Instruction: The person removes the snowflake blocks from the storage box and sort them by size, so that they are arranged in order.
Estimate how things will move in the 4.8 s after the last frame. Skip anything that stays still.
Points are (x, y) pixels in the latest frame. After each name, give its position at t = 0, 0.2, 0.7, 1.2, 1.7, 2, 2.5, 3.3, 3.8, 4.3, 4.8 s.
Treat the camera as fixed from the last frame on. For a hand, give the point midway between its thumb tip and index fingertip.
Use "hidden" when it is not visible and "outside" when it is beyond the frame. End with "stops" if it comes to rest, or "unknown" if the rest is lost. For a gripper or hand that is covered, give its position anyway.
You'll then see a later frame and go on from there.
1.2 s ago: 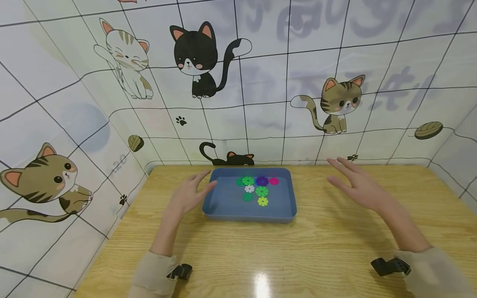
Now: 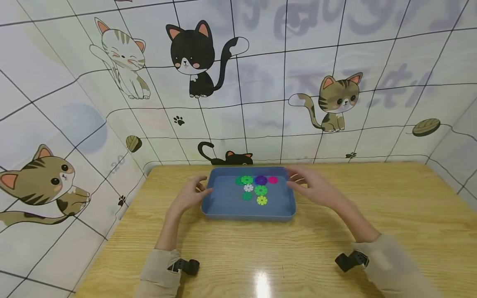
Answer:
small yellow snowflake block: (262, 200) (262, 200) (262, 200) (262, 200) (262, 203) (262, 204) (264, 197) (284, 179) (299, 175) (303, 182) (302, 183)
right hand: (288, 177) (281, 182) (267, 193) (263, 202) (265, 204) (264, 204) (268, 196) (289, 179) (305, 177) (309, 182) (308, 184)

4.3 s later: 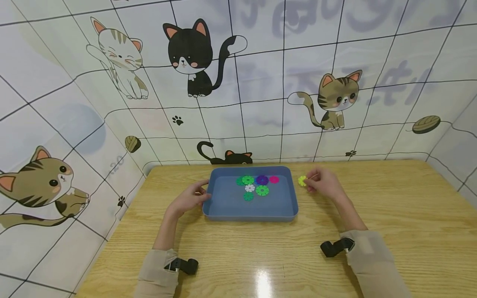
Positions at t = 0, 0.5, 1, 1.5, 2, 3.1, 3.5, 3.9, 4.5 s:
small pink snowflake block: (274, 180) (274, 180) (274, 180) (274, 180) (274, 180) (275, 180) (273, 184) (270, 189) (273, 191)
right hand: (309, 181) (308, 182) (310, 181) (307, 172) (295, 170) (273, 178) (272, 182) (271, 187) (274, 191)

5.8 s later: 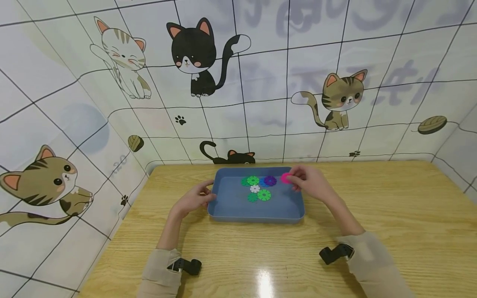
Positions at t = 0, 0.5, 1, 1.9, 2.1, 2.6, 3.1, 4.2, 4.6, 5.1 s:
small pink snowflake block: (286, 178) (299, 175) (311, 173) (316, 182) stops
right hand: (291, 179) (304, 176) (316, 174) (323, 182) (323, 183) (323, 181) (318, 174) (281, 181) (265, 187) (257, 193)

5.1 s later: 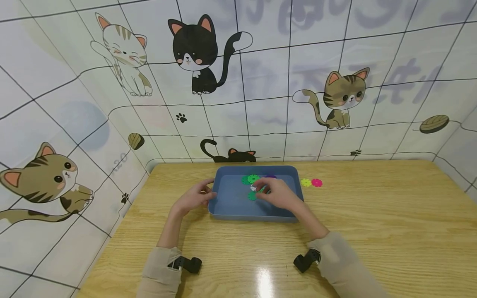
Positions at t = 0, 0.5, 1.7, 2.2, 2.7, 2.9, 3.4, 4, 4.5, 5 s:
small dark green snowflake block: (253, 196) (253, 196) (260, 195) (271, 188) (288, 178) (294, 176) (313, 173) (328, 179) stops
right hand: (258, 192) (256, 197) (266, 194) (278, 189) (295, 180) (300, 177) (319, 174) (334, 179) stops

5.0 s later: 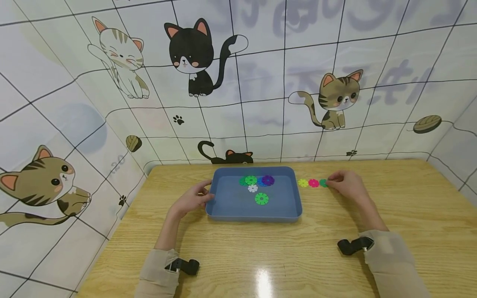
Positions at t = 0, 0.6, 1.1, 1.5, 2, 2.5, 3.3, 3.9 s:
right hand: (331, 181) (326, 175) (315, 170) (300, 174) (279, 180) (260, 188) (253, 191) (255, 194)

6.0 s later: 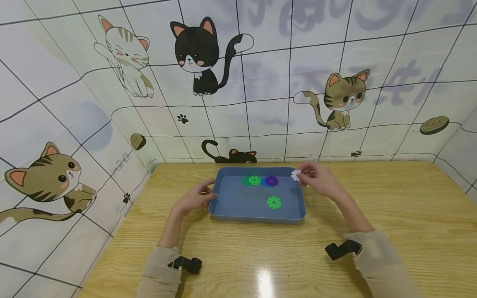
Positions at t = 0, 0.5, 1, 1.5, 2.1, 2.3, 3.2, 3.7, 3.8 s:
small white snowflake block: (296, 175) (311, 172) (328, 171) (339, 178) (339, 183) (338, 183) (338, 183) hidden hidden
right hand: (301, 175) (316, 172) (332, 171) (342, 177) (344, 181) (344, 181) (338, 173) (323, 170) (319, 171)

